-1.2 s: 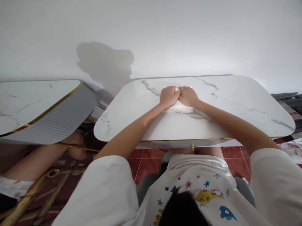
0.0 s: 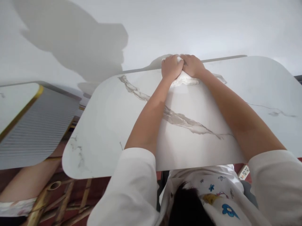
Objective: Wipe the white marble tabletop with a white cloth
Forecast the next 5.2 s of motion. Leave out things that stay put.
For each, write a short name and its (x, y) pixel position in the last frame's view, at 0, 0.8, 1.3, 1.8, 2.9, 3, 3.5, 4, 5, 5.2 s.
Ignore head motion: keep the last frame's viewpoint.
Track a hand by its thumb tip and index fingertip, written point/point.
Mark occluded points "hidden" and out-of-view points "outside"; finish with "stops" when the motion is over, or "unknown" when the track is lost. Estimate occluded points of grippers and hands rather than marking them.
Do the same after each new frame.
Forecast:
white cloth: (183, 74) (188, 108) (198, 140) (205, 110) (196, 75) (200, 74) (201, 85) (206, 122) (223, 102) (217, 89)
left hand: (183, 59)/(181, 62) (185, 93)/(186, 90) (196, 123)/(194, 118) (203, 97)/(201, 95) (193, 60)/(194, 60) (197, 60)/(198, 60) (199, 71)/(200, 70) (204, 108)/(205, 103) (222, 86)/(218, 85) (215, 75)/(213, 75)
right hand: (182, 64)/(180, 60) (187, 95)/(185, 87) (198, 126)/(192, 112) (204, 101)/(199, 91) (194, 64)/(193, 60) (198, 63)/(197, 59) (201, 74)/(199, 67) (206, 110)/(202, 98) (220, 89)/(215, 79) (214, 79)/(210, 71)

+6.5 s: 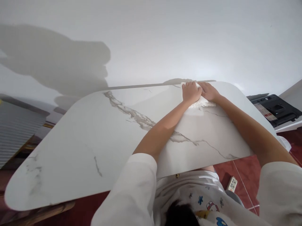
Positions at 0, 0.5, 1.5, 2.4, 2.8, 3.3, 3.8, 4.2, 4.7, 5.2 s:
white cloth: (201, 97) (208, 121) (228, 131) (201, 92) (210, 90) (219, 106) (229, 138) (249, 142) (232, 110) (214, 91)
left hand: (198, 87)/(197, 87) (206, 108)/(203, 105) (228, 119)/(225, 113) (200, 81)/(199, 81) (210, 81)/(208, 81) (221, 97)/(217, 95) (229, 125)/(225, 119) (246, 129)/(241, 121) (228, 98)/(227, 98) (212, 82)/(213, 81)
right hand: (197, 89)/(195, 84) (205, 111)/(201, 101) (223, 121)/(219, 109) (199, 84)/(197, 79) (209, 84)/(207, 78) (218, 99)/(215, 92) (225, 129)/(219, 113) (243, 131)/(233, 115) (228, 101)/(223, 94) (213, 84)/(211, 80)

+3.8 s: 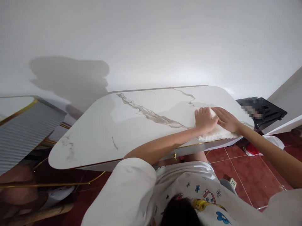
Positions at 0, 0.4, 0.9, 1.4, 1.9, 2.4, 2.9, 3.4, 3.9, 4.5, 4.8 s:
white cloth: (216, 127) (232, 129) (220, 107) (207, 94) (216, 93) (230, 105) (240, 124) (191, 133) (108, 148) (88, 127) (102, 110)
left hand: (215, 116)/(212, 112) (228, 118)/(225, 114) (216, 97)/(216, 98) (204, 86)/(205, 86) (213, 85)/(213, 85) (228, 95)/(227, 95) (239, 112)/(236, 109) (189, 120)/(193, 115) (111, 132)/(120, 123) (89, 115)/(98, 111) (102, 102)/(109, 99)
right hand: (213, 119)/(208, 108) (227, 121)/(220, 110) (216, 100)/(213, 95) (205, 88)/(204, 85) (213, 87)/(212, 84) (228, 97)/(226, 93) (238, 113)/(235, 109) (190, 122)/(192, 116) (110, 135)/(120, 125) (88, 117)/(96, 111) (100, 103)/(107, 99)

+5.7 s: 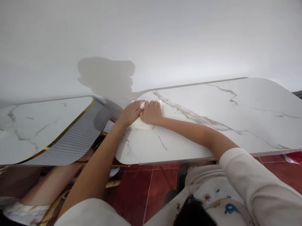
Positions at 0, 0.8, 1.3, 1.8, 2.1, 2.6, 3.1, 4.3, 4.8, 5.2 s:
white cloth: (141, 117) (161, 146) (160, 117) (163, 99) (164, 95) (165, 99) (160, 131) (183, 100) (180, 93) (182, 96)
left hand: (142, 107)/(146, 101) (160, 131)/(161, 121) (157, 106)/(161, 101) (160, 89)/(163, 87) (161, 86)/(165, 84) (162, 91)/(165, 88) (158, 117)/(161, 113) (182, 91)/(184, 88) (178, 83)/(181, 82) (180, 88)/(183, 86)
right hand: (142, 109)/(147, 103) (163, 137)/(164, 125) (162, 110)/(163, 103) (163, 91)/(165, 90) (164, 87)/(166, 86) (165, 92)/(168, 90) (160, 122)/(163, 113) (184, 93)/(184, 90) (180, 85)/(181, 83) (183, 90)/(183, 87)

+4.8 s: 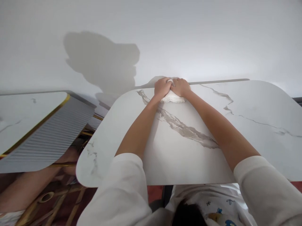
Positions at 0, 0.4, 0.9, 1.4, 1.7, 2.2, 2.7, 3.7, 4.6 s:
white cloth: (171, 93) (172, 98) (169, 130) (183, 158) (206, 152) (197, 107) (194, 92) (199, 134) (234, 130)
left hand: (169, 82)/(173, 81) (170, 89)/(174, 86) (166, 118)/(170, 110) (180, 144)/(182, 131) (204, 138)/(206, 126) (196, 96)/(196, 93) (194, 81)/(195, 80) (199, 122)/(197, 117) (233, 115)/(230, 113)
right hand: (170, 84)/(173, 82) (172, 91)/(174, 87) (169, 121)/(171, 113) (184, 146)/(182, 134) (208, 142)/(203, 129) (197, 100)/(195, 94) (194, 83)/(193, 81) (199, 125)/(195, 114) (230, 119)/(224, 108)

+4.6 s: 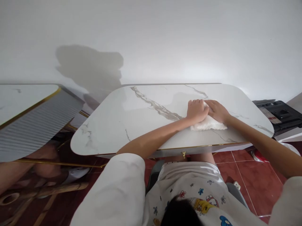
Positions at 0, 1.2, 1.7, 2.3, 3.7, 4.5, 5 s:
white cloth: (208, 118) (196, 91) (200, 106) (208, 131) (211, 94) (209, 97) (218, 115)
left hand: (206, 106)/(205, 105) (194, 83)/(196, 83) (198, 96)/(199, 94) (205, 119)/(205, 114) (207, 85)/(208, 84) (207, 87)/(207, 87) (216, 104)/(213, 102)

